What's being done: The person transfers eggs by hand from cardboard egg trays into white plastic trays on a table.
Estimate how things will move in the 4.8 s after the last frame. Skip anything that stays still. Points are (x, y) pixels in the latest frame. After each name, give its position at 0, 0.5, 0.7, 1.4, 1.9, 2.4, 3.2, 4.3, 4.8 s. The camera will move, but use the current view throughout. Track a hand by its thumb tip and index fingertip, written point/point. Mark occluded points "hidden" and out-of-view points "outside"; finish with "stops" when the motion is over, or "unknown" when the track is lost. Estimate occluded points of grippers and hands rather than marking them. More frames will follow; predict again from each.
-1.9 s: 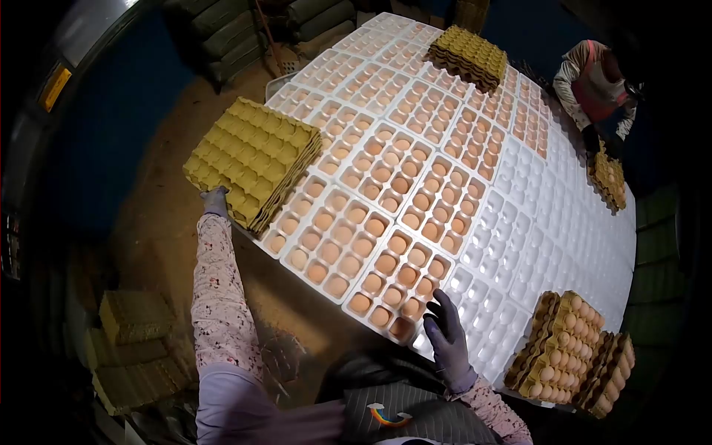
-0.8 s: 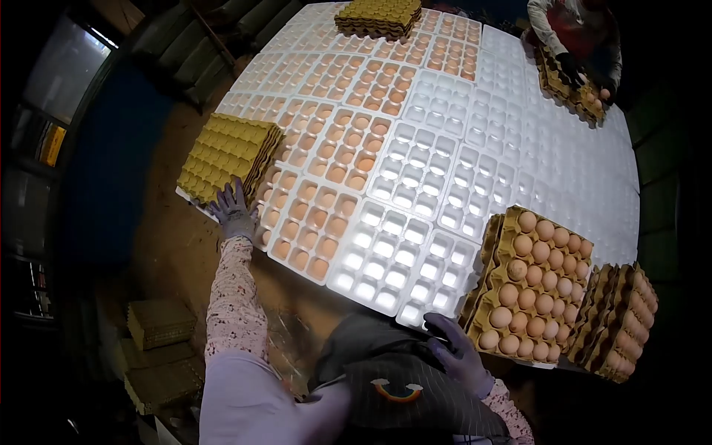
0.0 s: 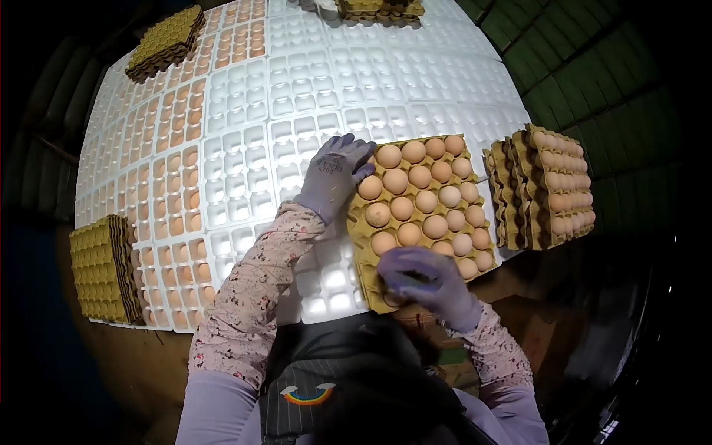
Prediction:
handful of brown eggs: (368, 178) (376, 178) (349, 200) (323, 272) (217, 325) (220, 304) hidden hidden hidden
handful of brown eggs: (397, 165) (398, 134) (395, 178) (408, 190) (292, 307) (266, 301) hidden hidden hidden
handful of brown eggs: hidden hidden hidden hidden hidden hidden (424, 175) (449, 163) (309, 313)
handful of brown eggs: hidden hidden hidden hidden hidden hidden (461, 191) (469, 156) (359, 228)
left hand: (370, 167)/(369, 145) (377, 189)/(360, 167) (358, 200)/(360, 190) (315, 269)/(328, 256) (236, 333)/(223, 317) (240, 296)/(232, 270) (426, 156)/(424, 139) (452, 169)/(436, 166) (302, 318)/(312, 300)
right hand: (390, 286)/(381, 266) (406, 123)/(393, 123) (399, 170)/(393, 157) (413, 211)/(409, 192) (291, 327)/(283, 307) (253, 297)/(242, 278) (460, 198)/(455, 180) (467, 174)/(466, 155) (361, 196)/(335, 222)

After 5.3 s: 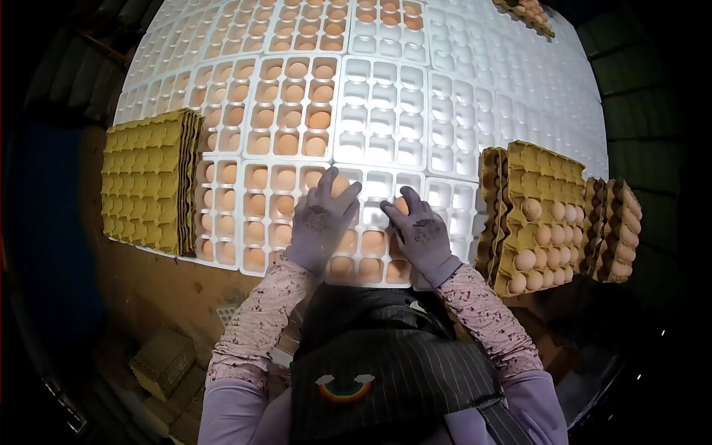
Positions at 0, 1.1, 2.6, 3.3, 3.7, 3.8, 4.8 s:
handful of brown eggs: hidden (564, 212) (465, 228) (365, 112) hidden hidden hidden
handful of brown eggs: hidden (577, 214) (542, 221) (402, 118) hidden hidden hidden
handful of brown eggs: hidden hidden hidden hidden (562, 258) (562, 258) (561, 285)
left hand: (356, 211)/(357, 186) (569, 218)/(573, 200) (472, 212)/(460, 209) (381, 103)/(377, 83) (403, 113)/(405, 93) (423, 125)/(427, 107) (548, 295)/(551, 275)
right hand: (395, 223)/(390, 206) (582, 218)/(580, 199) (553, 205)/(529, 209) (397, 118)/(392, 96) (487, 253)/(488, 232) (529, 267)/(534, 251) (551, 285)/(555, 270)

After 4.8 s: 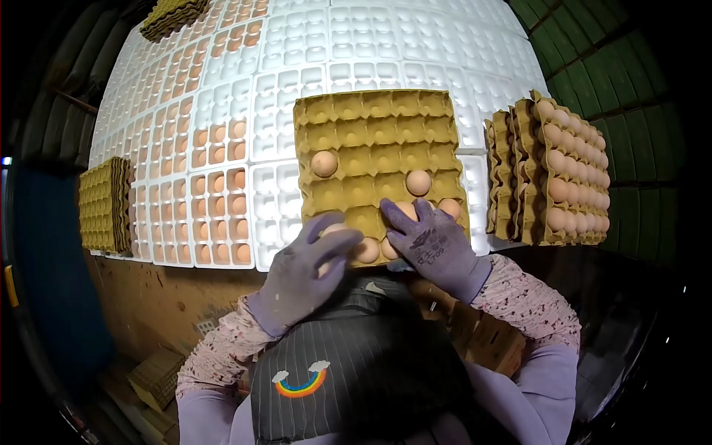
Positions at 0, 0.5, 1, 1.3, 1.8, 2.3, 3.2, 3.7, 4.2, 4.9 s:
handful of brown eggs: (339, 245) (274, 219) (176, 119) (192, 99) hidden hidden hidden hidden hidden hidden
handful of brown eggs: (405, 220) (399, 206) (217, 105) (211, 101) hidden hidden hidden hidden hidden hidden
handful of brown eggs: hidden hidden hidden hidden hidden (425, 221) (391, 219) (207, 154) (207, 63) hidden
handful of brown eggs: hidden hidden hidden hidden (305, 118) (429, 169) (482, 214) (232, 103) (220, 51) hidden
left hand: (351, 264)/(347, 235) (249, 197)/(308, 206) (188, 128)/(183, 114) (201, 101)/(203, 89) (224, 82)/(221, 67) (401, 179)/(406, 160) (384, 196)/(405, 216) (199, 144)/(219, 145) (209, 59)/(207, 50) (214, 62)/(208, 48)
right hand: (397, 255)/(398, 233) (417, 173)/(376, 187) (222, 117)/(224, 103) (210, 105)/(210, 95) (192, 169)/(182, 147) (437, 188)/(428, 162) (474, 226)/(466, 208) (246, 100)/(254, 103) (220, 60)/(222, 52) (256, 53)/(261, 42)

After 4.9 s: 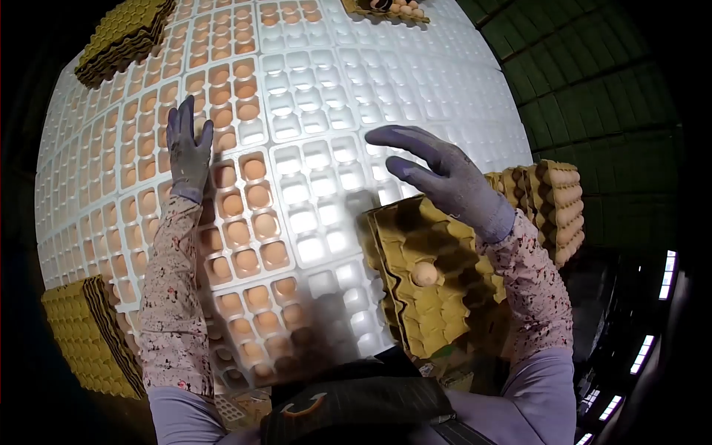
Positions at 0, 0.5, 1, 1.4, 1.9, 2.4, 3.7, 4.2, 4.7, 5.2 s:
yellow cardboard egg tray: (439, 273) (485, 284) (101, 390) (84, 353) (84, 347) stops
blemished brown egg: (424, 274) (520, 253) (521, 289) (410, 370) (403, 392) hidden hidden hidden hidden hidden
handful of brown eggs: hidden hidden hidden hidden hidden hidden hidden (398, 237) (400, 261) (408, 287)
handful of brown eggs: hidden hidden hidden hidden hidden hidden hidden hidden (453, 223) (486, 259)
left hand: (210, 128)/(196, 104) (440, 307)/(392, 278) (147, 429)/(121, 421) (103, 388)/(100, 395) (149, 377)/(122, 361) (259, 296)/(256, 275) (345, 320)/(344, 294) (398, 243)/(392, 218) (409, 268)/(393, 247) (419, 299)/(405, 275)
right hand: (387, 171)/(368, 139) (534, 267)/(525, 251) (522, 290)/(526, 267) (410, 370)/(400, 354) (396, 391)/(396, 380) (364, 318)/(361, 314) (379, 356)/(379, 353) (493, 296)/(488, 286) (445, 222)/(428, 210) (485, 271)/(467, 267)

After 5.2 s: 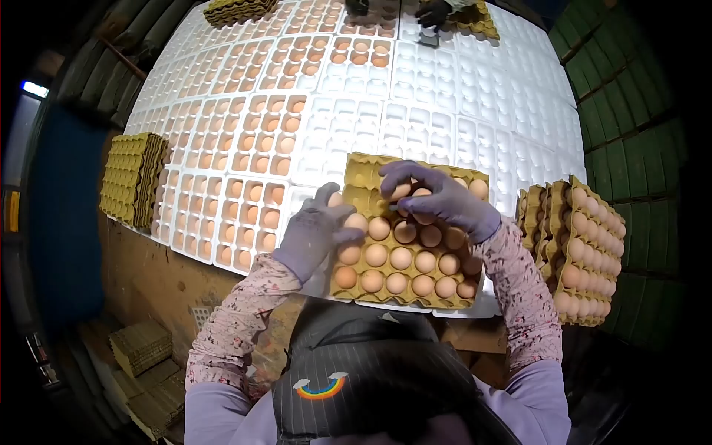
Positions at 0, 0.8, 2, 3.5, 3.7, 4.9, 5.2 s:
yellow cardboard egg tray: (409, 231) (409, 231) (412, 230) (207, 199) stops
handful of brown eggs: (348, 217) (321, 58) hidden hidden hidden hidden hidden
handful of brown eggs: (411, 197) (380, 69) hidden hidden hidden hidden hidden
handful of brown eggs: hidden hidden (408, 187) (187, 162) (160, 155) (253, 90) (297, 75)
handful of brown eggs: hidden hidden (478, 195) (226, 144) (226, 130) (267, 215) (327, 173)
left hand: (355, 235)/(352, 205) (330, 69)/(324, 58) (343, 218)/(352, 211) (182, 165)/(185, 147) (153, 153)/(164, 149) (240, 84)/(246, 84) (302, 78)/(303, 67)
right hand: (403, 206)/(387, 196) (374, 82)/(381, 71) (490, 230)/(474, 238) (213, 140)/(218, 130) (205, 123)/(210, 125) (277, 195)/(273, 202) (325, 175)/(334, 167)

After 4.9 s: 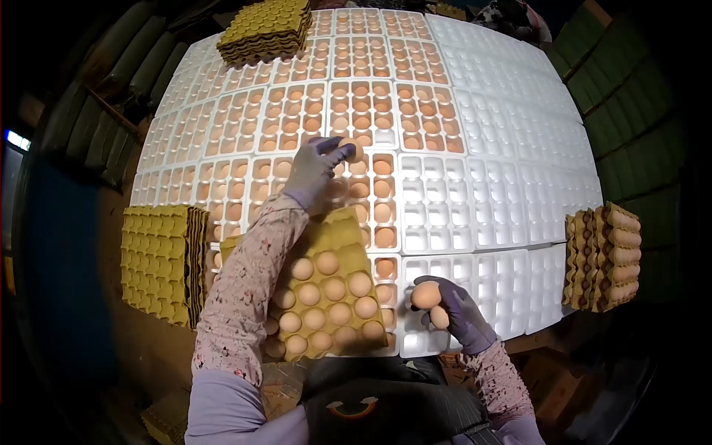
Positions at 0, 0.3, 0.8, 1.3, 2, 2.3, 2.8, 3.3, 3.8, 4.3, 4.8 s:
handful of brown eggs: (348, 152) (374, 129) (415, 168) hidden hidden hidden hidden hidden hidden hidden hidden
handful of brown eggs: (431, 301) (473, 247) (452, 167) (451, 173) hidden hidden hidden hidden hidden hidden hidden
handful of brown eggs: hidden hidden hidden (312, 289) (245, 302) (264, 297) (279, 300) (429, 209) (426, 222) hidden hidden
handful of brown eggs: hidden hidden hidden (360, 279) (355, 284) (345, 285) (392, 292) (485, 231) (451, 200) hidden hidden
handful of brown eggs: hidden hidden hidden hidden hidden hidden hidden hidden (270, 325) (270, 325) (250, 326)
left hand: (349, 147)/(340, 144) (387, 134)/(384, 121) (429, 168)/(417, 154) (443, 272)/(436, 246) (243, 278)/(255, 277) (272, 303)/(275, 290) (255, 281)/(296, 284) (431, 225)/(419, 208) (429, 235)/(419, 214) (465, 260)/(453, 234) (249, 333)/(242, 313)
right hand: (446, 281)/(421, 284) (474, 250)/(471, 238) (450, 170)/(448, 158) (447, 198)/(443, 183) (356, 299)/(359, 272) (354, 279)/(338, 266) (403, 272)/(387, 281) (476, 243)/(481, 229) (440, 199)/(433, 185) (482, 220)/(475, 202) (364, 308)/(357, 287)

